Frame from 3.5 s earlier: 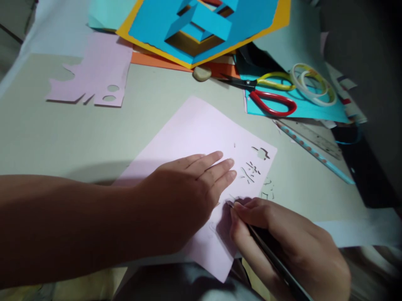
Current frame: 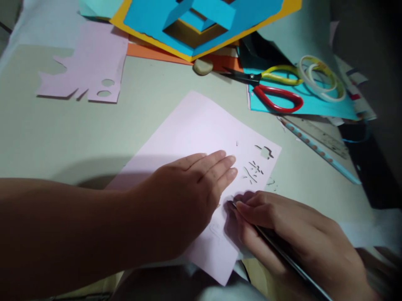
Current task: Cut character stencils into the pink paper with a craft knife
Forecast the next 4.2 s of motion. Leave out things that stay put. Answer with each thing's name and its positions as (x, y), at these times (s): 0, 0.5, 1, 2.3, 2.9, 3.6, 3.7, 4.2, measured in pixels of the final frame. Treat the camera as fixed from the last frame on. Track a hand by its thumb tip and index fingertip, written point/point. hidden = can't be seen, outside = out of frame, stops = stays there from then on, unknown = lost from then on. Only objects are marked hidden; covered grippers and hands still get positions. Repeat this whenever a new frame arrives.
pink paper sheet with cut-out characters: (198, 171) (199, 171) (199, 171) (186, 152) (187, 179) (189, 176) stops
metal craft knife: (283, 253) (282, 251) hidden (279, 291) (340, 205) (318, 191) (316, 190) (315, 187)
left hand: (209, 206)/(236, 173) (210, 207)/(236, 173) (207, 207)/(235, 173) (204, 177)/(214, 144) (204, 182)/(203, 156) (208, 175)/(223, 153) (209, 175)/(224, 153) (211, 180)/(228, 155)
right hand: (222, 226)/(236, 229) (249, 222)/(255, 246) unknown

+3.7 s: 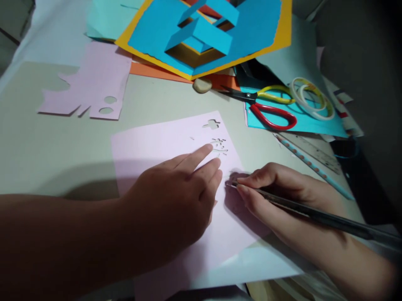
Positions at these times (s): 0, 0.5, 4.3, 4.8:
pink paper sheet with cut-out characters: (188, 192) (188, 192) (193, 197) (200, 208)
metal craft knife: (312, 214) (311, 213) (271, 279) (325, 270)
left hand: (208, 193)/(223, 170) (211, 199)/(227, 173) (210, 192)/(216, 164) (196, 216)/(208, 189)
right hand: (240, 190)/(243, 199) (232, 188)/(238, 193) (233, 276)/(227, 220) (254, 256)/(256, 191)

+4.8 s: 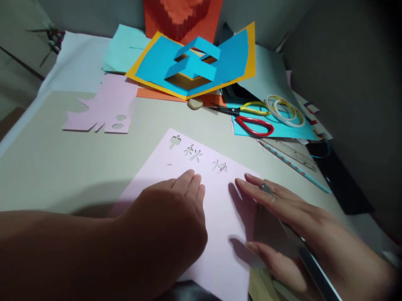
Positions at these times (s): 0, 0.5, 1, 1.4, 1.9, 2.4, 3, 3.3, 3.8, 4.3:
pink paper sheet with cut-out characters: (198, 205) (211, 216) (212, 210) (215, 214) (225, 219) stops
metal craft knife: (300, 244) (282, 209) (289, 174) (299, 188) (284, 164) (281, 180) (278, 203) (278, 207) (271, 223) (271, 224)
left hand: (195, 212)/(204, 188) (201, 190)/(210, 166) (210, 189)/(205, 165) (198, 179)/(206, 165) (195, 177)/(209, 148) (195, 174)/(210, 154) (201, 176)/(210, 152) stops
right hand: (247, 245)/(244, 186) (247, 220)/(228, 173) (230, 164)/(232, 173) (237, 168)/(240, 177) (233, 172)/(243, 178) unknown

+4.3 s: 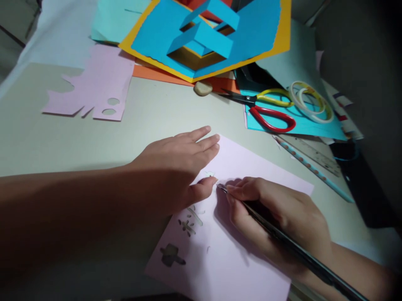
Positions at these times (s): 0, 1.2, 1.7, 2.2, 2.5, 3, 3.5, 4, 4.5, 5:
metal craft knife: (292, 247) (283, 247) (291, 245) (299, 243) (304, 242) (306, 212) (308, 213) (305, 225) (305, 236) (304, 234)
right hand: (229, 199)/(238, 210) (228, 204)/(234, 218) unknown

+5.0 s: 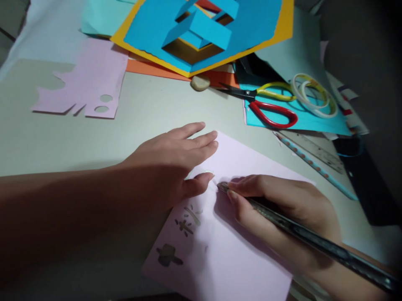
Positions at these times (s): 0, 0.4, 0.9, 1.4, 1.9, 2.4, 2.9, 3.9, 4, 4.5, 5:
pink paper sheet with cut-out characters: (228, 224) (228, 224) (230, 223) (229, 222) (229, 223) (228, 221) (232, 221) (228, 224) (228, 225) (244, 236) (246, 233)
metal craft knife: (305, 235) (307, 224) (311, 224) (261, 225) (249, 221) (234, 213) (245, 197) (268, 179) (273, 183) (321, 211) (319, 239)
left hand: (207, 173)/(215, 146) (205, 167)/(217, 145) (194, 183)/(220, 165) (198, 160)/(218, 150) (199, 158)/(219, 147) (201, 160)/(220, 148) (204, 164)/(220, 149) (206, 170)/(220, 140) (205, 172)/(222, 135) (203, 186)/(225, 151) (203, 196)/(232, 171)
right hand: (231, 194)/(231, 206) (233, 194)/(231, 199) (233, 191)/(229, 188) (225, 190)/(216, 190) (225, 190)/(214, 196) (221, 191)/(206, 189) (210, 184)/(209, 166) (248, 150)/(252, 133) (251, 157)/(249, 132) (243, 190)/(248, 199) (240, 205)/(236, 209)

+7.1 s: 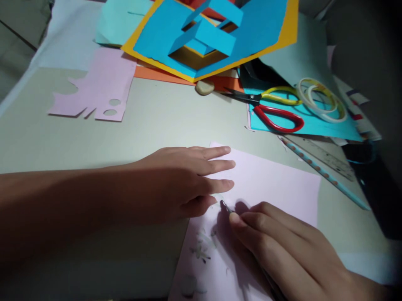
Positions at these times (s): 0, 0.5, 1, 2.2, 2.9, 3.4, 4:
pink paper sheet with cut-out characters: (248, 234) (248, 234) (249, 233) (249, 235) (248, 234) (245, 236) (230, 225)
metal craft knife: (244, 232) (229, 212) (229, 213) (298, 251) (295, 246) (313, 231) (305, 267)
left hand: (213, 196)/(231, 189) (212, 196)/(229, 190) (213, 197)/(229, 190) (212, 196)/(230, 186) (213, 198)/(235, 169) (210, 193)/(234, 164) (213, 174)/(226, 142)

